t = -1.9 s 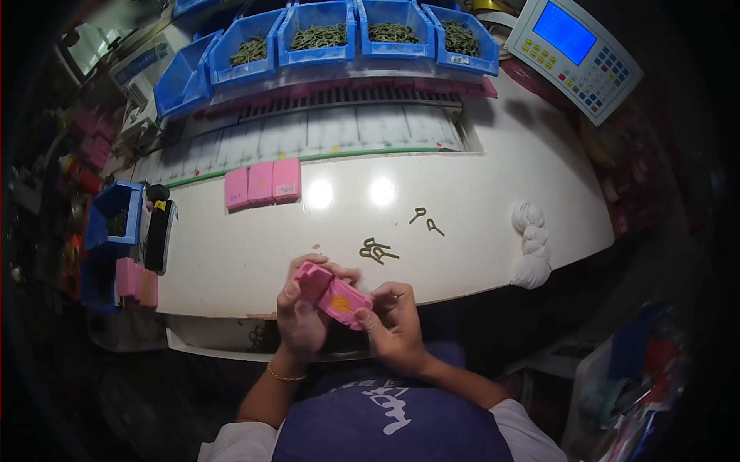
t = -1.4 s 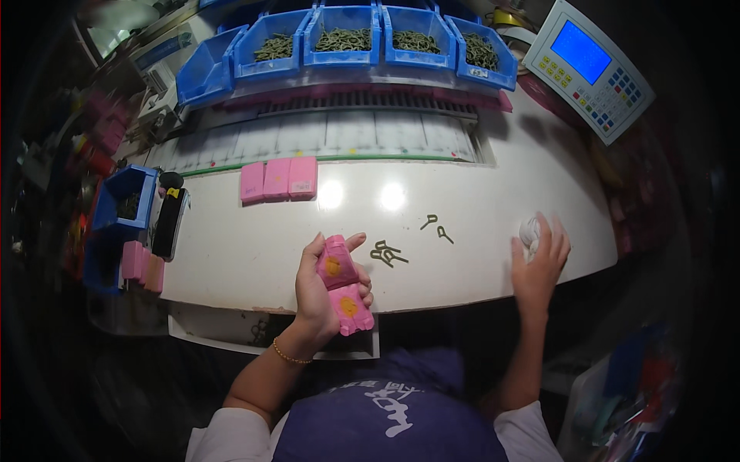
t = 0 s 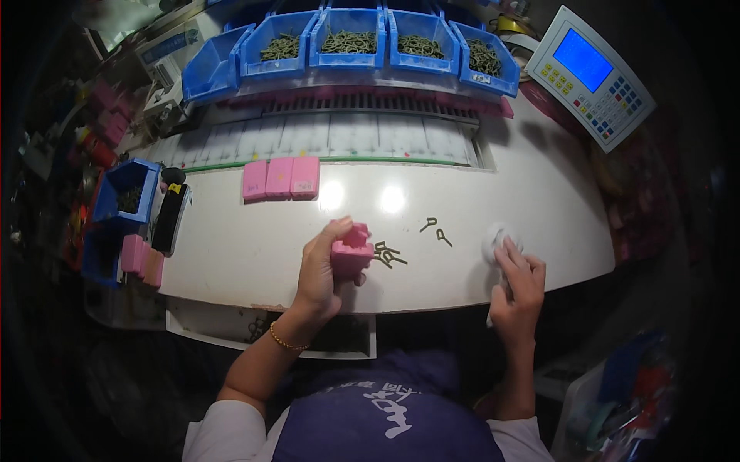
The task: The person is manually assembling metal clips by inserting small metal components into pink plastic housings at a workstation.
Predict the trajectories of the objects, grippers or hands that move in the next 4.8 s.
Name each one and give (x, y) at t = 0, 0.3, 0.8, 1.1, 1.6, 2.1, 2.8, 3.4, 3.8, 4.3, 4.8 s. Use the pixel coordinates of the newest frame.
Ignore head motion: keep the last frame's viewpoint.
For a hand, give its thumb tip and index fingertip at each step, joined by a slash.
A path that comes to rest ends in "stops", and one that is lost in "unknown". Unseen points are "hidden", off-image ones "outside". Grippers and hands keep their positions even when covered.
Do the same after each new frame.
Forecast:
pink rubber mold: (351, 253) (398, 275) (405, 283) (404, 287) (406, 287) (403, 284) (282, 256) (278, 126) (231, 126) stops
pink rubber mold: (305, 177) (305, 177) (305, 177) (305, 177) (305, 177) (305, 177) (305, 177) (305, 177) (324, 199) (364, 292) (350, 304)
knotted white cloth pouch: (501, 263) (519, 253) stops
left hand: (339, 218)/(361, 230) (354, 242)/(387, 258) (388, 299)/(384, 278) (388, 301)/(388, 282) (392, 302)/(387, 281) (390, 301)/(387, 281) (296, 274)/(277, 238) (285, 128)/(266, 118) (341, 217)/(322, 179) (367, 314)/(362, 273) (358, 316)/(345, 284)
right hand: (498, 292)/(491, 260) (390, 291)/(395, 254) (397, 294)/(401, 276) (401, 300)/(403, 281) (402, 296)/(402, 279) (402, 299)/(399, 286) (452, 276)/(454, 278) (452, 269)/(456, 274) (454, 268)/(458, 275) (369, 295)/(355, 265) (351, 308)/(347, 276)

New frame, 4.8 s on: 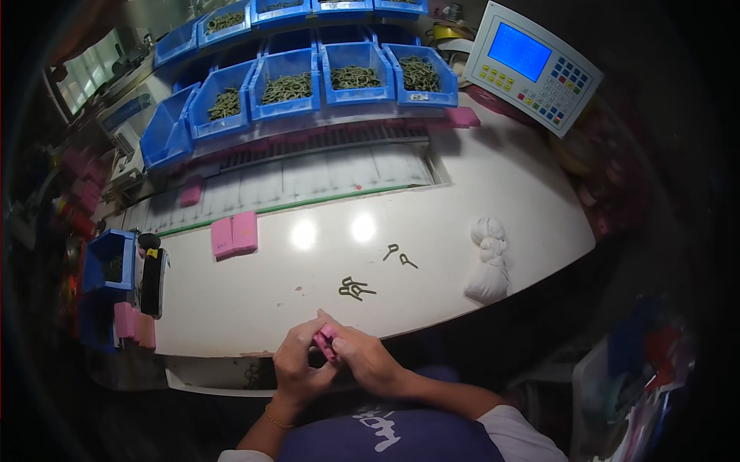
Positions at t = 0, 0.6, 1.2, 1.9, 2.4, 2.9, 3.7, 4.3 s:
pink rubber mold: (327, 342) (315, 327) (348, 325) (332, 340) (306, 350) (334, 339) (328, 328) (371, 332)
knotted white cloth pouch: (488, 261) (488, 261) (488, 261) (488, 261) (488, 261) (472, 258) (463, 290) (487, 255)
green ring piece with stem: hidden (307, 325) (352, 324) (287, 300) stops
left hand: (342, 350)/(322, 323) (294, 328)/(295, 305) (346, 329)/(346, 305) (323, 343)/(311, 313) (267, 306)/(311, 299) (319, 291)/(343, 294) (310, 290)/(338, 291) (369, 340)/(365, 320)
right hand: (332, 344)/(324, 315) (360, 325)/(356, 297) (362, 333)/(361, 323) (360, 340)/(366, 316) (358, 371)/(359, 353) (477, 269)/(480, 229) (472, 307)/(457, 274) (378, 345)/(376, 319)

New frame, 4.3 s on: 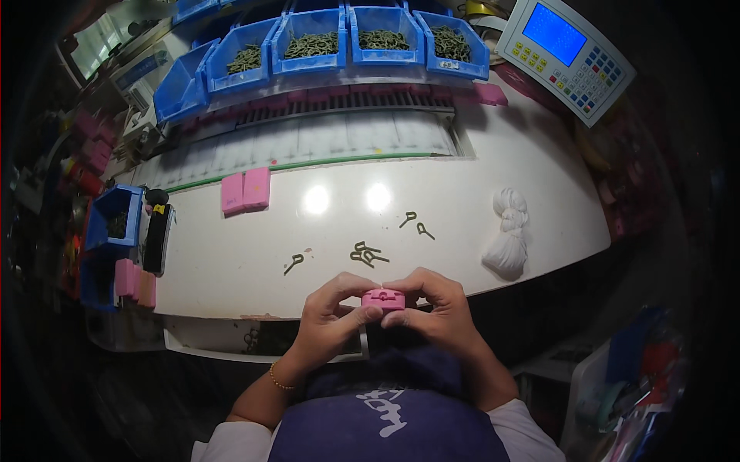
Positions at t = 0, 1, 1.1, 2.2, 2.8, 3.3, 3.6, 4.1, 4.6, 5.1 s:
pink rubber mold: (383, 300) (201, 178) (198, 165) (156, 164) stops
green ring piece with stem: (295, 262) (295, 262) (295, 262) (340, 282) (357, 297) (352, 295) (352, 297) (340, 269) (348, 271) (348, 271)
green ring piece with stem: (358, 256) (358, 256) (358, 256) (358, 256) (358, 256) (358, 256) (358, 256) (358, 256) (361, 278) (349, 286)
left hand: (377, 310)/(375, 289) (229, 193)/(213, 185) (225, 173)/(209, 167) (333, 295)/(334, 300) (356, 310)/(358, 315) (354, 308)/(359, 312) (354, 309)/(356, 312) (338, 281)/(326, 279) (373, 289)/(380, 284) (360, 290)/(375, 286)
right hand: (385, 317)/(387, 288) (420, 276)/(419, 268) (420, 276)/(418, 267) (361, 293)/(354, 281) (362, 294)/(358, 296) (357, 321)/(363, 316) (358, 327)/(363, 326) (393, 267)/(397, 261) (387, 290)/(388, 282) (376, 300)/(381, 288)

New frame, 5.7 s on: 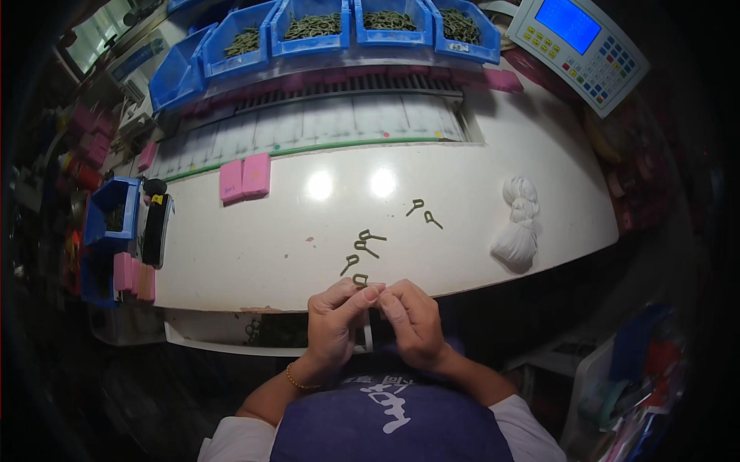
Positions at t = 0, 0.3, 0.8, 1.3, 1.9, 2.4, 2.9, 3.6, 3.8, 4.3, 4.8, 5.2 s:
green ring piece with stem: (362, 281) (350, 275) (341, 269) (344, 255) (344, 255) (344, 255) (344, 255) (344, 255) (344, 255) (344, 255) (344, 255) hidden
green ring piece with stem: (364, 247) (364, 247) (360, 249) (356, 274) (354, 278) (341, 273) (343, 261) (323, 267) (323, 267) (323, 267) (323, 267) hidden
green ring piece with stem: (369, 236) (369, 236) (369, 236) (369, 236) (369, 236) (369, 236) (371, 236) (351, 268) (355, 270) (340, 268) (342, 263) hidden
left hand: (370, 293)/(379, 288) (358, 285)/(369, 287) (350, 278)/(345, 281) (372, 284)/(379, 273) (365, 289)/(376, 281) (356, 281)/(358, 294) (354, 271)/(351, 278) (356, 270)/(365, 272) (365, 276)/(370, 278) (345, 275)/(343, 278) (327, 297)/(331, 314) (331, 312)/(357, 305)
right hand: (380, 304)/(380, 303) (368, 314)/(369, 314) (380, 261)/(384, 254) (376, 285)/(383, 279) (375, 296)/(380, 294) (373, 298)/(375, 292) (385, 241)/(389, 236) (375, 288)/(382, 274) (378, 284)/(382, 278) (352, 313)/(362, 314) (422, 221)/(432, 195) (323, 291)/(316, 274)

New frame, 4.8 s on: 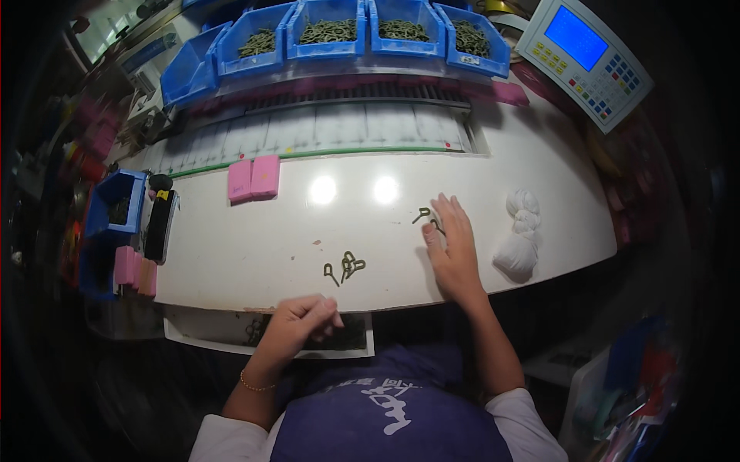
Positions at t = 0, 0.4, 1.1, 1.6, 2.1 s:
knotted white cloth pouch: (519, 236) (519, 236) (519, 236) (519, 236) (535, 214)
left hand: (330, 302)/(333, 318) (332, 317)/(358, 310) (263, 226)/(274, 220) (247, 9)/(252, 22) (277, 185)/(269, 166)
right hand: (425, 229)/(436, 204) (326, 295)/(319, 279) (430, 258)/(428, 253) (424, 268)/(423, 260) (518, 211)/(516, 189)

